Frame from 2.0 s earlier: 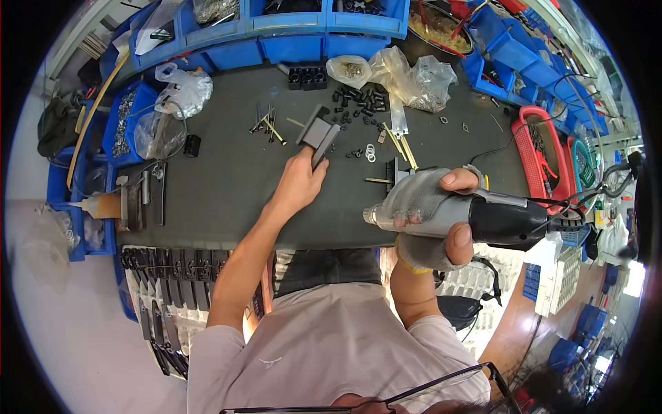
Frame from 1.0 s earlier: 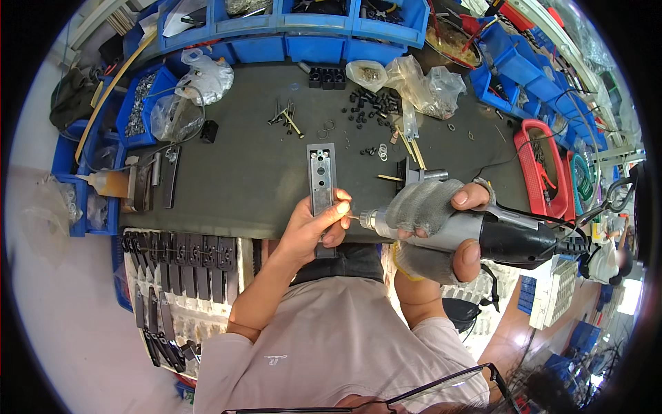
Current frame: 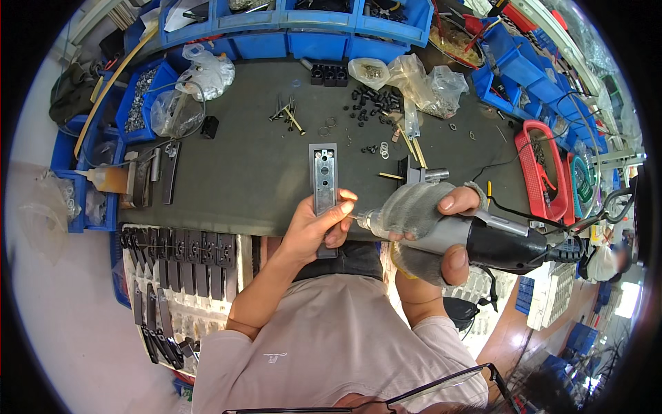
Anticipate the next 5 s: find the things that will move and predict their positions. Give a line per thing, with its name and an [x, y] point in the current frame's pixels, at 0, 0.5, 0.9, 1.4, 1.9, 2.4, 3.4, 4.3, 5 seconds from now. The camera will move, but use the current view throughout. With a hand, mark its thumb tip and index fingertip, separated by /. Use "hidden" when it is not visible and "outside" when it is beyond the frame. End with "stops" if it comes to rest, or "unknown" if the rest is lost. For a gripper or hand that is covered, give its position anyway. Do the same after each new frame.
gray metal door handle assembly: [325, 189] [330, 199] [333, 203] [331, 201] [298, 190] [314, 184] [301, 208] [299, 190] [309, 191]
black and gray electric screwdriver: [469, 236] [493, 231] [482, 209] [484, 201] [449, 169] [468, 181] [470, 180] [423, 115] [482, 115]
left hand: [347, 205]/[353, 199] [327, 191]/[348, 223] [336, 197]/[352, 231] [337, 197]/[351, 224] [307, 200]/[294, 213] [319, 196]/[307, 179] [323, 180]/[318, 174] [301, 207]/[287, 178] [313, 213]/[296, 183]
right hand: [459, 254]/[443, 200] [485, 248]/[473, 185] [470, 221]/[452, 161] [471, 199]/[464, 153] [428, 159]/[431, 137] [420, 170]/[431, 148] [416, 176]/[426, 150] [388, 151]/[410, 137] [323, 178]/[326, 173]

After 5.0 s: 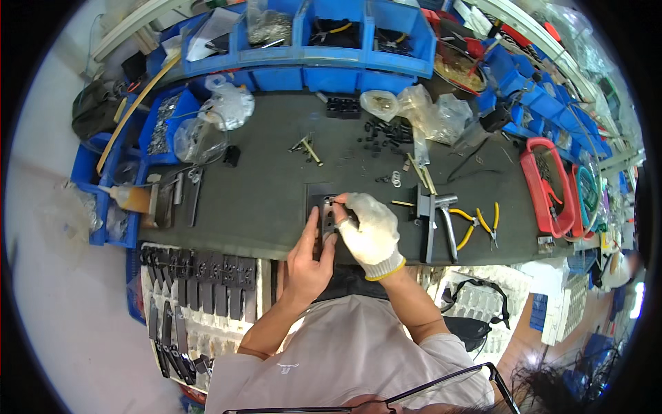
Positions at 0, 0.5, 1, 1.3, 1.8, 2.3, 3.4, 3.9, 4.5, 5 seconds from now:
gray metal door handle assembly: [326, 218] [333, 230] [311, 224] [338, 226] [337, 228] [348, 228] [349, 225] [348, 223] [302, 195] [276, 188]
yellow-handled pliers: [473, 221] [473, 221] [467, 218] [475, 218] [447, 217] [404, 220] [391, 225] [388, 228] [406, 236] [396, 231]
left hand: [329, 239]/[313, 212] [335, 251]/[324, 221] [316, 242]/[304, 224] [343, 250]/[327, 225] [346, 250]/[329, 226] [362, 251]/[341, 228] [370, 251]/[340, 224] [364, 245]/[338, 221] [291, 227]/[306, 196] [272, 231]/[292, 201]
right hand: [338, 207]/[341, 202] [350, 218]/[354, 215] [463, 220]/[465, 206] [476, 213]/[476, 200] [496, 214]/[473, 198] [464, 232]/[448, 208] [426, 250]/[428, 234] [407, 256]/[421, 239] [432, 242]/[433, 234] [410, 221]/[415, 220]

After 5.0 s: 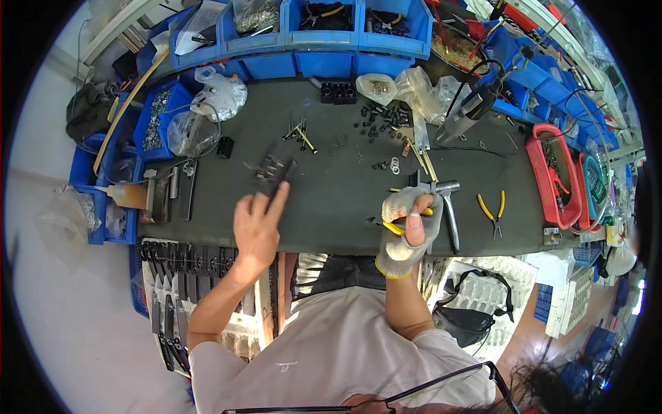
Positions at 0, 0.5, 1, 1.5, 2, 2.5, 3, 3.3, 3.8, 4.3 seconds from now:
gray metal door handle assembly: [271, 177] [278, 196] [313, 211] [316, 212] [317, 210] [317, 210] [298, 208] [304, 218] [305, 222] [305, 224]
yellow-handled pliers: [394, 223] [381, 201] [372, 189] [365, 194] [365, 192] [354, 199] [367, 189] [360, 189] [345, 193] [349, 194]
left hand: [268, 221]/[287, 190] [285, 232]/[269, 195] [316, 247]/[302, 206] [322, 247]/[305, 208] [325, 245]/[305, 211] [327, 241]/[306, 207] [297, 237]/[289, 204] [296, 250]/[296, 213] [298, 254]/[298, 217] [298, 256]/[298, 218]
right hand: [408, 212]/[416, 211] [391, 193]/[380, 180] [424, 202]/[409, 173] [411, 201]/[403, 185] [411, 188]/[402, 185] [375, 197]/[389, 196] [377, 177]/[366, 164] [426, 180]/[351, 168] [388, 184]/[332, 182] [389, 181]/[337, 191]

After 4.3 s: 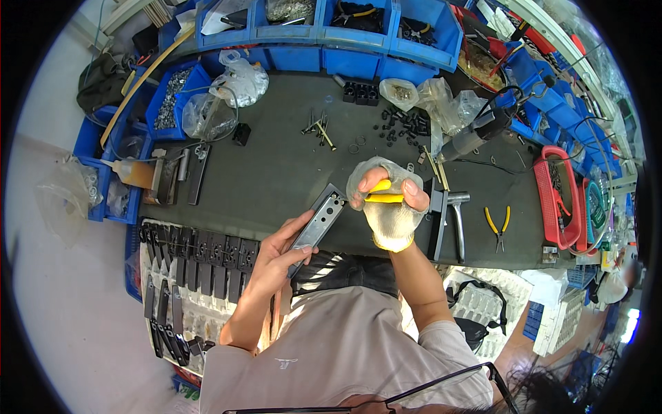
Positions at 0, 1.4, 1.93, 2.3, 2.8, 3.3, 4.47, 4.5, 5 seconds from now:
gray metal door handle assembly: [320, 219] [325, 220] [325, 221] [327, 223] [318, 219] [317, 217] [307, 216] stops
yellow-handled pliers: [374, 194] [377, 200] [376, 202] [362, 208] [363, 185] [361, 186] [349, 182] stops
left hand: [310, 251]/[312, 213] [317, 253]/[318, 216] [317, 254]/[318, 216] [324, 254]/[326, 220] [312, 247]/[313, 217] [311, 246]/[311, 215] [301, 244]/[298, 211] stops
right hand: [415, 185]/[362, 190] [429, 201]/[367, 184] [418, 203]/[362, 191] [382, 208]/[345, 206] [406, 167]/[362, 155] [396, 171]/[358, 164] [387, 171]/[344, 160] [387, 170]/[344, 159] [384, 170]/[346, 168]

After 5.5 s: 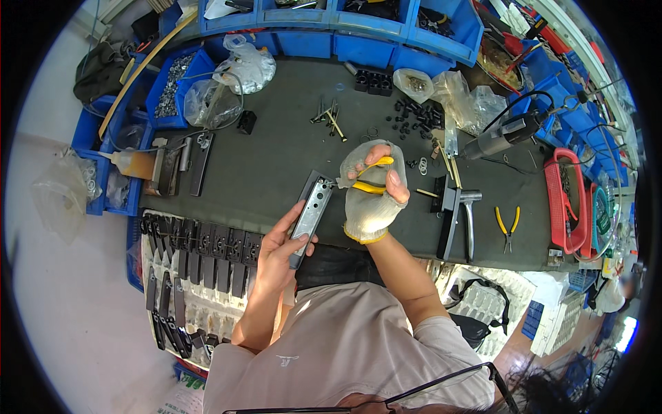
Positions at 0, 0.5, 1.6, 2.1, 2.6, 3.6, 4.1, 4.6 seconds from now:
gray metal door handle assembly: [312, 209] [320, 213] [333, 217] [328, 235] [335, 239] [339, 241] [344, 241] [350, 237]
yellow-handled pliers: [362, 179] [351, 183] [354, 217] [350, 232] [388, 216] [383, 218] [385, 238] [417, 253]
left hand: [307, 238]/[303, 203] [323, 236]/[316, 207] [322, 229]/[309, 198] [324, 212]/[333, 198] [328, 222]/[336, 203] [331, 224]/[338, 205] [338, 225]/[344, 206] [344, 215]/[350, 203]
right hand: [394, 175]/[373, 160] [332, 201]/[338, 181] [343, 220]/[352, 215] [337, 237]/[346, 228] [456, 236]/[428, 200] [445, 239]/[426, 207] [419, 253]/[401, 230] [463, 294]/[432, 256]

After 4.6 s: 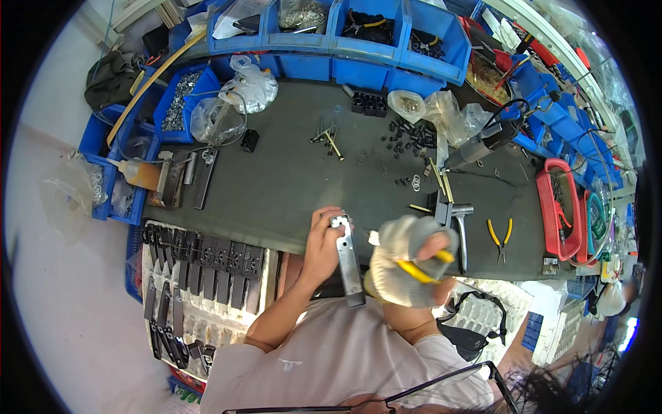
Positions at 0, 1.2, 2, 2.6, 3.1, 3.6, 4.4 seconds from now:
gray metal door handle assembly: [346, 252] [346, 257] [329, 255] [319, 256] [337, 243] [347, 230] [354, 231]
black and gray electric screwdriver: [482, 144] [482, 144] [482, 144] [482, 144] [482, 144] [482, 144] [506, 186]
yellow-handled pliers: [408, 259] [391, 240] [469, 213] [481, 218] [481, 218] [481, 218] hidden
left hand: [341, 230]/[346, 220] [340, 240]/[349, 225] [336, 234]/[344, 225] [328, 232]/[337, 223] [348, 221]/[350, 207] [364, 213]/[354, 196] [378, 182]/[373, 172]
right hand: [451, 292]/[421, 261] [445, 267]/[423, 230] [461, 201]/[487, 196] [514, 248]/[517, 246] [486, 223]/[491, 219] [491, 214]/[501, 206] [496, 200]/[487, 164]

